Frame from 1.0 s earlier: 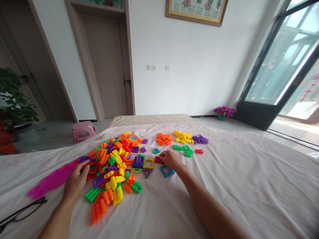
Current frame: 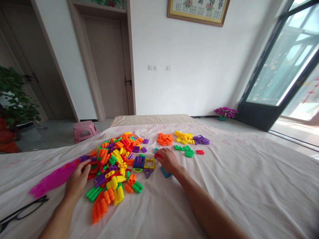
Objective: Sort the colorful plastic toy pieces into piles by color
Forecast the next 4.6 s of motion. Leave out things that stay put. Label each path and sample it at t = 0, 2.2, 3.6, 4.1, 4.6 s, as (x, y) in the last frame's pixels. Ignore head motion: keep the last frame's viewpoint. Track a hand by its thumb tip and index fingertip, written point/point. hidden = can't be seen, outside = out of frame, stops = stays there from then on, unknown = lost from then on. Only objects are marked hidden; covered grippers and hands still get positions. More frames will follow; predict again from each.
small purple tube block: (144, 149) (144, 149) (201, 140) hidden hidden
right hand: (157, 158)/(155, 154) (166, 148)/(163, 147) (204, 143)/(201, 140) (201, 147)/(196, 143) (155, 148)/(151, 144)

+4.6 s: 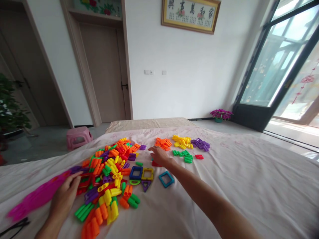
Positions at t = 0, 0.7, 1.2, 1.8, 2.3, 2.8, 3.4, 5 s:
purple double tube block: (143, 147) (143, 147) (142, 150) (194, 142) hidden hidden hidden hidden
green double tube block: (134, 200) (134, 200) (134, 200) (134, 200) (134, 200) (134, 200) (134, 200) (150, 169)
left hand: (79, 177)/(81, 173) (79, 176)/(82, 173) (79, 175)/(82, 173) (76, 175)/(73, 170) (109, 228)/(120, 198) (126, 168)/(125, 157) unknown
right hand: (152, 154)/(148, 150) (150, 150)/(147, 148) (142, 153)/(143, 150) (193, 144)/(195, 139) (153, 167)/(149, 161) (150, 172)/(147, 167) (139, 181)/(140, 181) (150, 171)/(148, 168)

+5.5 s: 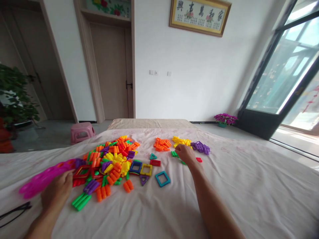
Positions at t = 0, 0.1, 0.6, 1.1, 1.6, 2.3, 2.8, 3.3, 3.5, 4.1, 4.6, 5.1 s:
red triangle frame: hidden hidden hidden (139, 162) (147, 179) stops
yellow double tube block: hidden hidden hidden hidden (128, 175) (132, 173) (178, 145) hidden hidden hidden hidden hidden
yellow tube block: hidden hidden hidden hidden hidden hidden hidden (126, 164) (126, 164) (139, 152) (177, 143) hidden
right hand: (177, 151)/(175, 151) (167, 153)/(166, 154) (136, 175)/(135, 173) (144, 164)/(143, 164) (148, 168)/(146, 170) (136, 171)/(133, 170) (182, 146)/(182, 143) (154, 156)/(150, 152) (137, 167)/(132, 161) (143, 153)/(142, 155) (179, 143)/(179, 141) (129, 169)/(130, 164)

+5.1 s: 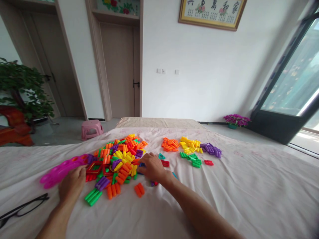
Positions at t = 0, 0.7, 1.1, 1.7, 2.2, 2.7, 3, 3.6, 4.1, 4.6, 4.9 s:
yellow tube block: (134, 171) (168, 147) (187, 144) hidden hidden hidden hidden hidden hidden hidden hidden
yellow tube block: hidden hidden (133, 169) (133, 170) (143, 157) (184, 143) hidden hidden hidden hidden hidden
yellow double tube block: hidden hidden hidden hidden hidden hidden (132, 164) (132, 164) (130, 172) (131, 170) (137, 163)
right hand: (139, 168)/(139, 163) (167, 151)/(169, 145) (184, 146)/(188, 140) (131, 174)/(134, 167) (146, 160)/(144, 153) (186, 146)/(186, 142) (169, 149)/(166, 146) (135, 165)/(132, 162) (135, 171)/(127, 166) (137, 169)/(131, 164) (142, 163)/(138, 158)

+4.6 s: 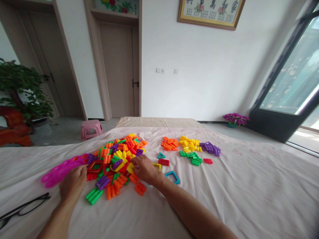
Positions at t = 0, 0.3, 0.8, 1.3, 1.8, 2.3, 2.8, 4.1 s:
yellow double tube block: (131, 169) (137, 162) (152, 148) (185, 143) hidden hidden hidden hidden
orange double tube block: (141, 189) (141, 189) (141, 189) (141, 189) (140, 189) (150, 161) (168, 144) hidden
orange double tube block: (134, 179) (134, 179) (134, 179) (134, 179) (134, 179) (134, 179) (134, 179) (173, 145)
right hand: (137, 168)/(131, 163) (142, 162)/(138, 157) (154, 150)/(155, 144) (185, 143)/(186, 138) (137, 192)/(135, 186) (148, 160)/(148, 159) (169, 146)/(169, 142) (172, 148)/(172, 143)

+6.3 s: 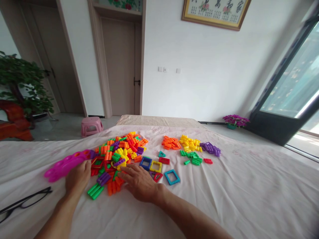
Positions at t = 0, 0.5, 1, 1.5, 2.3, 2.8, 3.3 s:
orange tube block: (120, 180) (139, 160) (161, 152) (179, 146) stops
right hand: (125, 187)/(119, 177) (141, 164)/(138, 160) unknown

